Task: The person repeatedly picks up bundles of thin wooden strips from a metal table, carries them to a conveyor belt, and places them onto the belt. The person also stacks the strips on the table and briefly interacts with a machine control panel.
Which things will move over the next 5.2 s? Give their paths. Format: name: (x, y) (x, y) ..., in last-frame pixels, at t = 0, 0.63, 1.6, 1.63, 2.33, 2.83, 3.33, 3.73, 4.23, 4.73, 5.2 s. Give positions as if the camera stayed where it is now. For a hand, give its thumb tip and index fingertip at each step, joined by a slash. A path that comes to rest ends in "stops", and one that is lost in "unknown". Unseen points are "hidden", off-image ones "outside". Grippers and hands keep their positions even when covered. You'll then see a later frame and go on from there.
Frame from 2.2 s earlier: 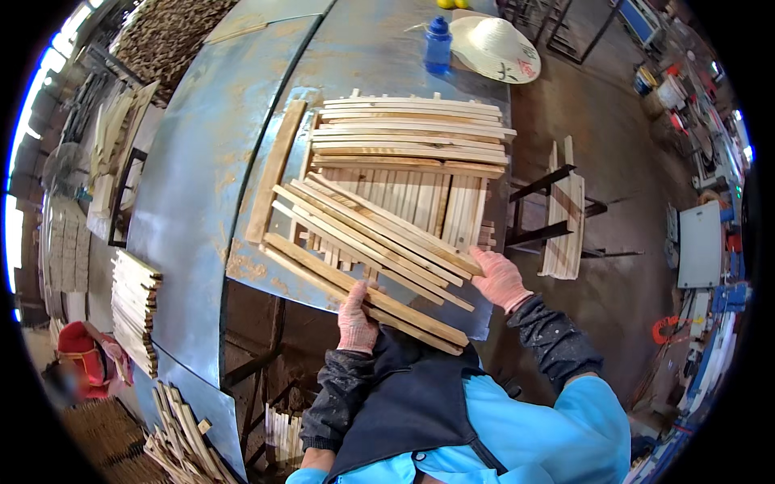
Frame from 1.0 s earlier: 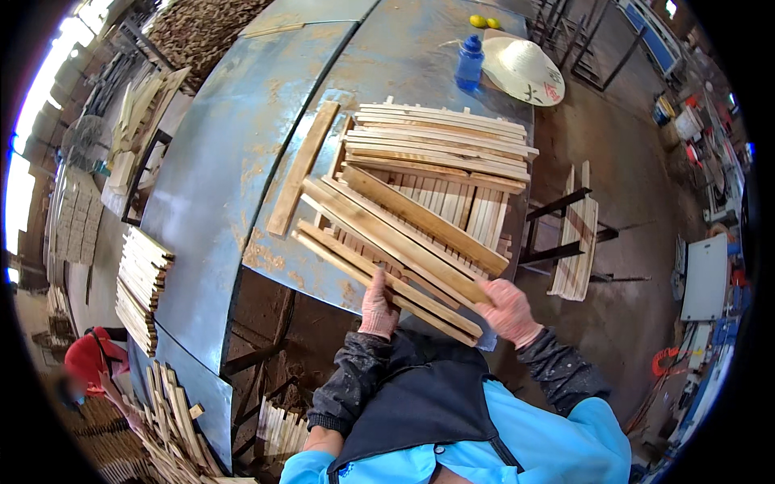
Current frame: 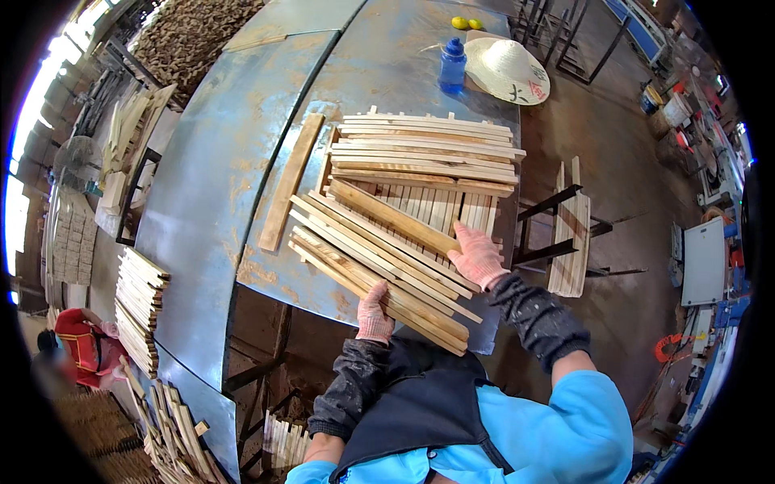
small bundle of brownish wooden strips: (378, 292) (387, 279) (277, 338) (274, 349) (285, 481) (294, 481) (296, 473) (296, 473) hidden hidden hidden
loose pale wooden strips: (385, 250) (377, 230) (380, 241) (380, 241) hidden hidden hidden hidden hidden hidden hidden
left hand: (381, 282)/(382, 281) (393, 267)/(398, 264) (328, 315)/(335, 312) (324, 325)/(330, 320) (301, 448)/(305, 440) (470, 401)/(475, 398) (461, 401)/(464, 393) (410, 435)/(413, 431) (365, 425)/(370, 423) (279, 392)/(287, 392) (230, 356)/(238, 357)
right hand: (453, 251)/(458, 224) (408, 237)/(420, 228) (378, 344)/(354, 305) (375, 349)/(348, 312) (319, 427)/(293, 416) (313, 441)/(296, 440) (327, 430)/(322, 426) (329, 415)/(327, 405) (269, 351)/(268, 341) (204, 264)/(208, 250) (173, 264)/(168, 240)

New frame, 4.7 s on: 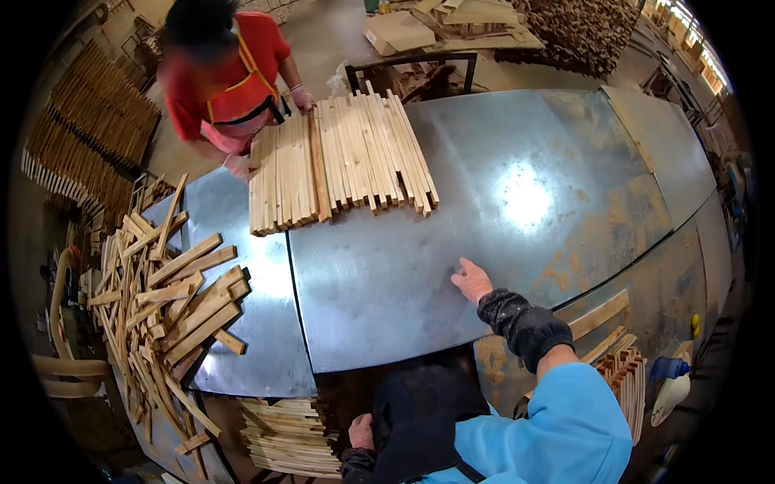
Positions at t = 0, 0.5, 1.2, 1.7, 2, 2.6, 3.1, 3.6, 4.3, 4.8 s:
wide bundle of pale wooden strips: (373, 155) (373, 155) (373, 156) (374, 156) (375, 154) (402, 210) (410, 243) (408, 246) (417, 297) (324, 421)
left hand: (367, 414)/(368, 414) (379, 372)/(378, 369) (352, 254)/(339, 255) (346, 223)/(334, 226) (349, 220)/(334, 208) (368, 297)/(360, 276) (378, 336)/(362, 314) (369, 264)/(351, 258) (391, 342)/(373, 332) outside
right hand: (452, 278)/(462, 261) (416, 220)/(434, 190) (429, 215)/(441, 182) (434, 212)/(444, 179) (443, 206)/(445, 172) (475, 293)/(474, 259) (485, 309)/(487, 273) (458, 216)/(471, 221) (459, 263)/(475, 261) (348, 432)/(361, 408)

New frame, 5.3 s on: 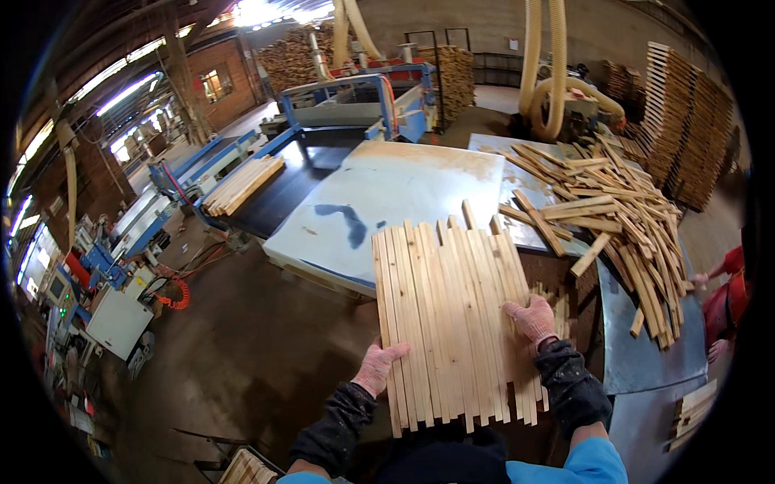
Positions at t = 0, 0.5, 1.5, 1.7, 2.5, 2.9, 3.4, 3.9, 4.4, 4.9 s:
wide bundle of pale wooden strips: (458, 322) (405, 269) (297, 202) (281, 199) (281, 205) (272, 194) (261, 184) (261, 181) (264, 181) (275, 187)
left hand: (408, 347)/(406, 334) (368, 263)/(359, 264) (284, 196)/(275, 188) (269, 192)/(263, 184) (264, 190)/(260, 182) (262, 206)/(261, 196) (249, 229)/(251, 223) (247, 233)/(250, 216) (248, 232)/(254, 215) (257, 218)/(260, 206)
right hand: (508, 306)/(522, 310) (449, 254)/(470, 260) (317, 205)/(326, 204) (297, 204)/(308, 200) (279, 215)/(293, 215) (294, 245)/(305, 247) (262, 250)/(279, 243) (255, 239)/(273, 217) (257, 234)/(274, 215) (262, 245)/(276, 229)

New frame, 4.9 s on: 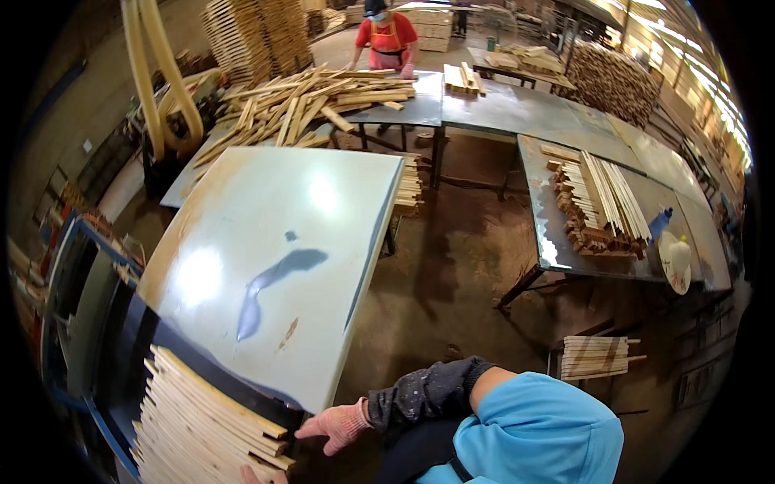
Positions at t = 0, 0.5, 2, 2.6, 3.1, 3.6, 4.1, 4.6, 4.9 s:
left hand: (277, 469)/(249, 464) (423, 333)/(410, 316) (440, 218)/(434, 222) (459, 167)/(454, 167) (469, 131)/(465, 136) (460, 100)/(451, 103) (449, 95)/(438, 96) (455, 92)/(447, 95) (460, 83)/(446, 80)
right hand: (332, 451)/(294, 432) (448, 322)/(434, 305) (492, 192)/(495, 194) (503, 145)/(504, 150) (505, 139)/(507, 146) (486, 108)/(492, 109) (474, 96)/(479, 97) (475, 90)/(479, 95) (472, 85)/(478, 90)

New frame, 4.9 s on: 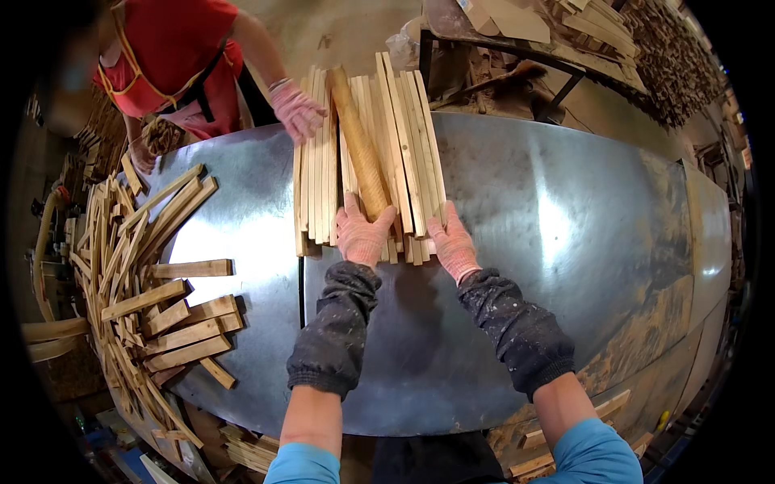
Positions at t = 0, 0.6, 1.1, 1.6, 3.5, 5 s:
narrower bundle of pale wooden strips: (390, 163) (440, 259) (450, 391) (448, 416) (447, 426) (439, 423)
left hand: (390, 212)/(346, 194) (432, 339)/(396, 307) (420, 442)/(394, 418) (411, 457)/(395, 439) (410, 472)/(410, 463) (409, 448)/(393, 417)
right hand: (430, 219)/(450, 204) (470, 332)/(486, 318) (452, 442)/(469, 422) (428, 440)/(465, 413) outside (454, 430)/(468, 408)

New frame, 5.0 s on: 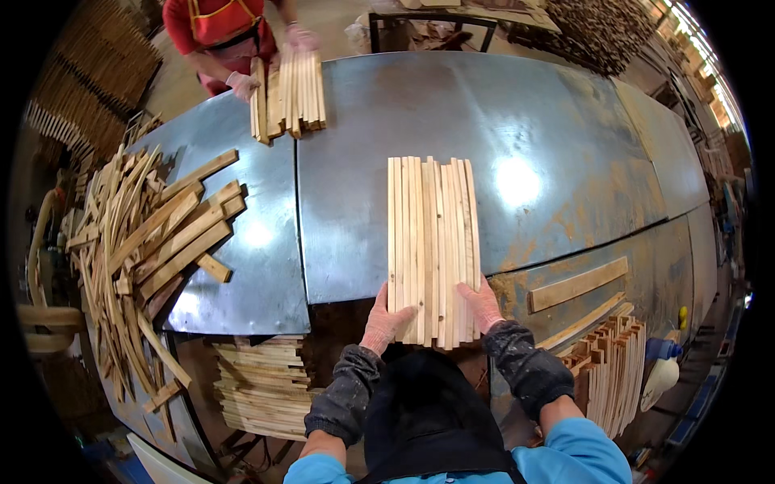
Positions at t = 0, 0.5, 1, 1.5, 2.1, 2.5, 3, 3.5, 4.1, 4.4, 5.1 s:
narrower bundle of pale wooden strips: (434, 250) (414, 342) outside outside outside outside outside outside stops
left hand: (416, 307)/(395, 281) (417, 393)/(385, 362) outside outside outside outside outside outside unknown
right hand: (459, 286)/(468, 270) (452, 350)/(449, 324) (374, 473)/(350, 448) outside outside outside outside outside outside outside outside

